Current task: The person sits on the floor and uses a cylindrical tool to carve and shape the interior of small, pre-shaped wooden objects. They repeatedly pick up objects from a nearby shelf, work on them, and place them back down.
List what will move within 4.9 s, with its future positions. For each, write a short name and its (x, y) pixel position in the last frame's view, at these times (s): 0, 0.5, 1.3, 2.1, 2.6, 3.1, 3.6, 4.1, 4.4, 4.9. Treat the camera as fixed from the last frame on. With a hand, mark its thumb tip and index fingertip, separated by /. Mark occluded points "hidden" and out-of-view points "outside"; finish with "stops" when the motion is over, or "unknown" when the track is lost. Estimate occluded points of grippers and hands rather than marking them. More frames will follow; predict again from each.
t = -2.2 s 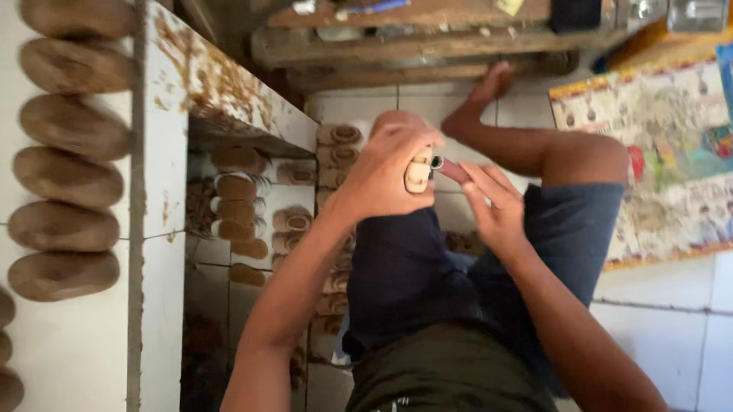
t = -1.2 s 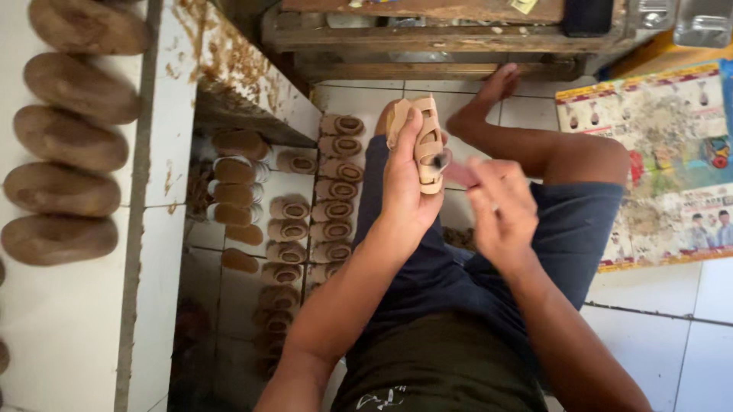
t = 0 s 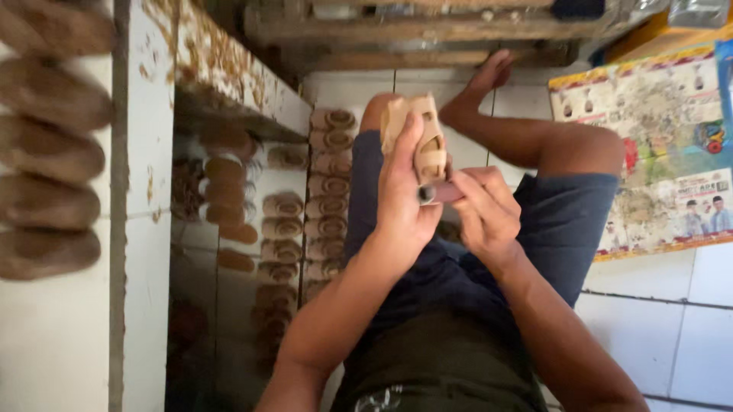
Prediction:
reddish cylindrical metal pipe tool: (443, 192) (425, 158) (445, 155) (443, 137) (410, 146) (444, 128) (450, 121) (495, 130) (520, 186) (459, 210)
small beige sandal on wooden last: (420, 142) (384, 128) (390, 135) (398, 136) (401, 139) (400, 140) (399, 140) (420, 153) (426, 159) (401, 141)
left hand: (403, 115)/(422, 116) (380, 106)/(369, 95) (393, 115)/(378, 106) (398, 114)/(396, 102) (399, 115)/(397, 102) (398, 121)/(393, 106) (395, 120)/(391, 106) (425, 147)/(420, 116) (350, 122)/(399, 101) (412, 165)/(370, 120)
right hand: (470, 195)/(470, 176) (443, 174)/(440, 150) (457, 166)/(452, 146) (454, 153)/(449, 132) (446, 159)/(442, 138) (456, 141)/(454, 120) (458, 138)/(457, 114) (481, 155)/(474, 165) (467, 197)/(475, 170) (452, 187)/(465, 150)

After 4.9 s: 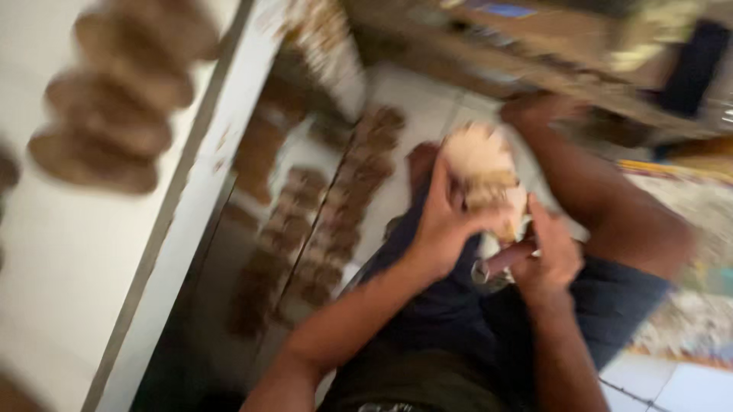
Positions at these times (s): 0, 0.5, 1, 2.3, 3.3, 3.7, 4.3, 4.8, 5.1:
reddish cylindrical metal pipe tool: (505, 260) hidden hidden (522, 201) (482, 201) (496, 175) (521, 205) (497, 167) (523, 202)
small beige sandal on wooden last: (486, 177) (310, 154) (325, 160) stops
small beige sandal on wooden last: (305, 183) (305, 183) (305, 183) (466, 172) (482, 178) (485, 182) (482, 180) (481, 180) (478, 174)
left hand: (484, 203)/(456, 142) (314, 155)/(301, 162) (315, 161)/(305, 164) (467, 140)/(473, 126) (499, 152)/(496, 140) (496, 144)/(500, 141) (490, 148)/(494, 148) (488, 143)/(495, 149) (489, 161)/(493, 134)
right hand: (504, 233)/(537, 205) (509, 103)/(531, 85) (513, 105)/(531, 90) (530, 236)/(533, 212) (505, 233)/(512, 210) (515, 215)/(527, 192) (523, 219)/(534, 197) (510, 204)/(521, 180) (525, 224)/(529, 202)

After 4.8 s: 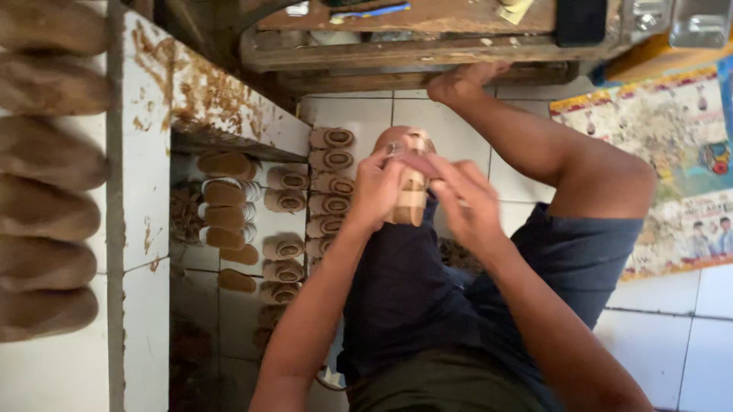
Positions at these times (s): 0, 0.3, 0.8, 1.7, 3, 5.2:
reddish cylindrical metal pipe tool: (417, 161) (460, 182) (420, 174) (440, 183) (441, 183) (455, 127)
small beige sandal on wooden last: (410, 177) (399, 176) (405, 190) (401, 184) (396, 171) (435, 198)
left hand: (402, 142)/(416, 143) (403, 161)/(403, 132) (419, 199)/(431, 161) (423, 196)/(427, 148) (417, 197)/(415, 148) (416, 168)/(423, 148)
right hand: (443, 190)/(442, 165) (469, 202)/(465, 180) (444, 192)/(441, 169) (448, 193)/(443, 169) (449, 192)/(446, 170) (468, 166)/(468, 149)

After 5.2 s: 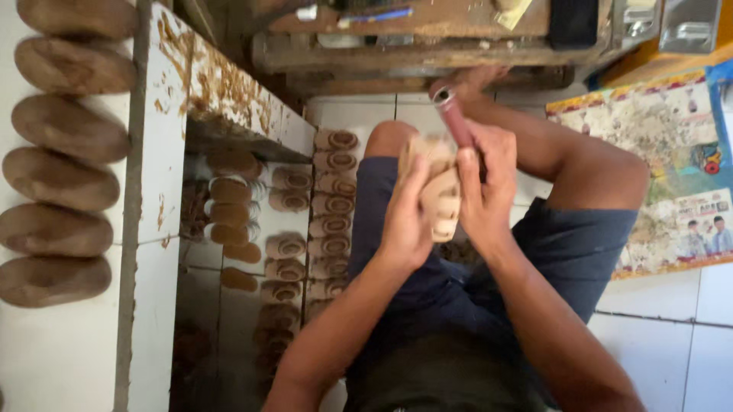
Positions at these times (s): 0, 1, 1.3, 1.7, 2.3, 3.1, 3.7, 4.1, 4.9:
reddish cylindrical metal pipe tool: (455, 120) (474, 210) (454, 212) (432, 190) (417, 200) (421, 176) (434, 161) (412, 163) (468, 160)
small beige sandal on wooden last: (436, 188) (397, 180) (401, 180) (392, 168) (394, 168) (399, 174) (400, 177) (404, 179) (423, 206)
left hand: (418, 156)/(425, 139) (391, 154)/(402, 145) (391, 159)/(410, 147) (384, 142)/(374, 124) (384, 142)/(378, 127) (390, 147)/(390, 131) (396, 154)/(391, 132) (395, 155)/(389, 133) (435, 196)/(435, 151)
right hand: (467, 156)/(467, 140) (479, 209)/(478, 190) (465, 221)/(460, 199) (446, 207)/(439, 185) (438, 207)/(431, 189) (443, 186)/(433, 167) (451, 176)/(446, 157) (443, 179)/(440, 158) (467, 194)/(457, 185)

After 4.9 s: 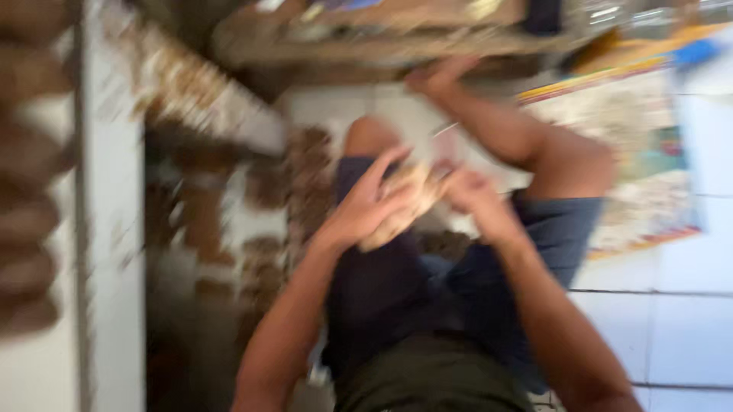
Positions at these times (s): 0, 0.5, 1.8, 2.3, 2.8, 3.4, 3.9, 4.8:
reddish cylindrical metal pipe tool: (447, 153) (499, 194) hidden hidden hidden (533, 158) (405, 151) (406, 175)
small beige sandal on wooden last: (404, 204) (447, 158) (269, 233) (266, 227) (263, 221) stops
small beige sandal on wooden last: (262, 248) (262, 248) (262, 248) (258, 251) (254, 254) (313, 145) (377, 151) (375, 159)
left hand: (416, 193)/(414, 146) (352, 102)/(437, 99) (256, 222)/(258, 226) (271, 223)/(272, 229) (240, 227)/(245, 228) (284, 136)/(307, 110) (368, 118)/(376, 111) (377, 132)/(383, 123)
right hand: (447, 188)/(437, 178) (452, 210)/(481, 165) (396, 79)/(401, 64) (396, 80)/(402, 69) (410, 68)/(417, 60) (542, 185)/(529, 171) (426, 176)/(419, 157) (420, 186)/(411, 166)

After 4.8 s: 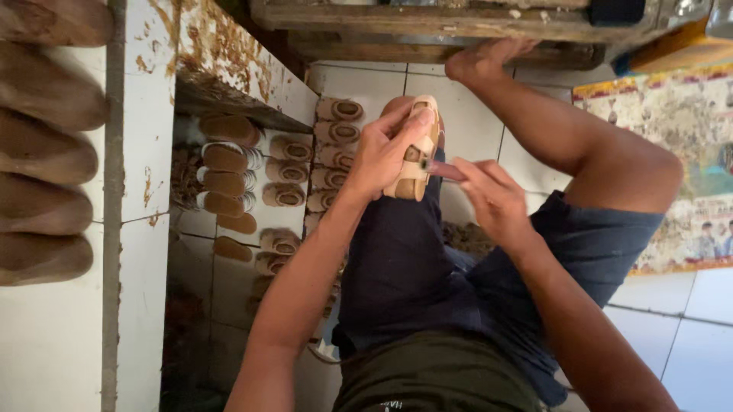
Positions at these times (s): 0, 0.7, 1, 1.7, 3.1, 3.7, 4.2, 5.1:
reddish cylindrical metal pipe tool: (447, 171) (433, 135) (467, 151) (450, 166) (462, 158) (467, 139) (452, 147) (476, 155)
small beige sandal on wooden last: (416, 149) (421, 153) (420, 151) (416, 151) (418, 169) (432, 132) (439, 132) (433, 149)
left hand: (421, 119)/(427, 108) (423, 112)/(435, 117) (420, 113)/(435, 122) (415, 115)/(430, 115) (443, 185)/(448, 149) (452, 169)/(457, 120) (452, 161)/(459, 119) (449, 172)/(459, 120)
right hand: (461, 184)/(455, 161) (456, 159)/(457, 134) (475, 169)/(476, 146) (463, 175)/(462, 150) (474, 171)/(470, 146) (481, 158)/(481, 132) (478, 162)/(480, 138) (483, 166)/(485, 139)

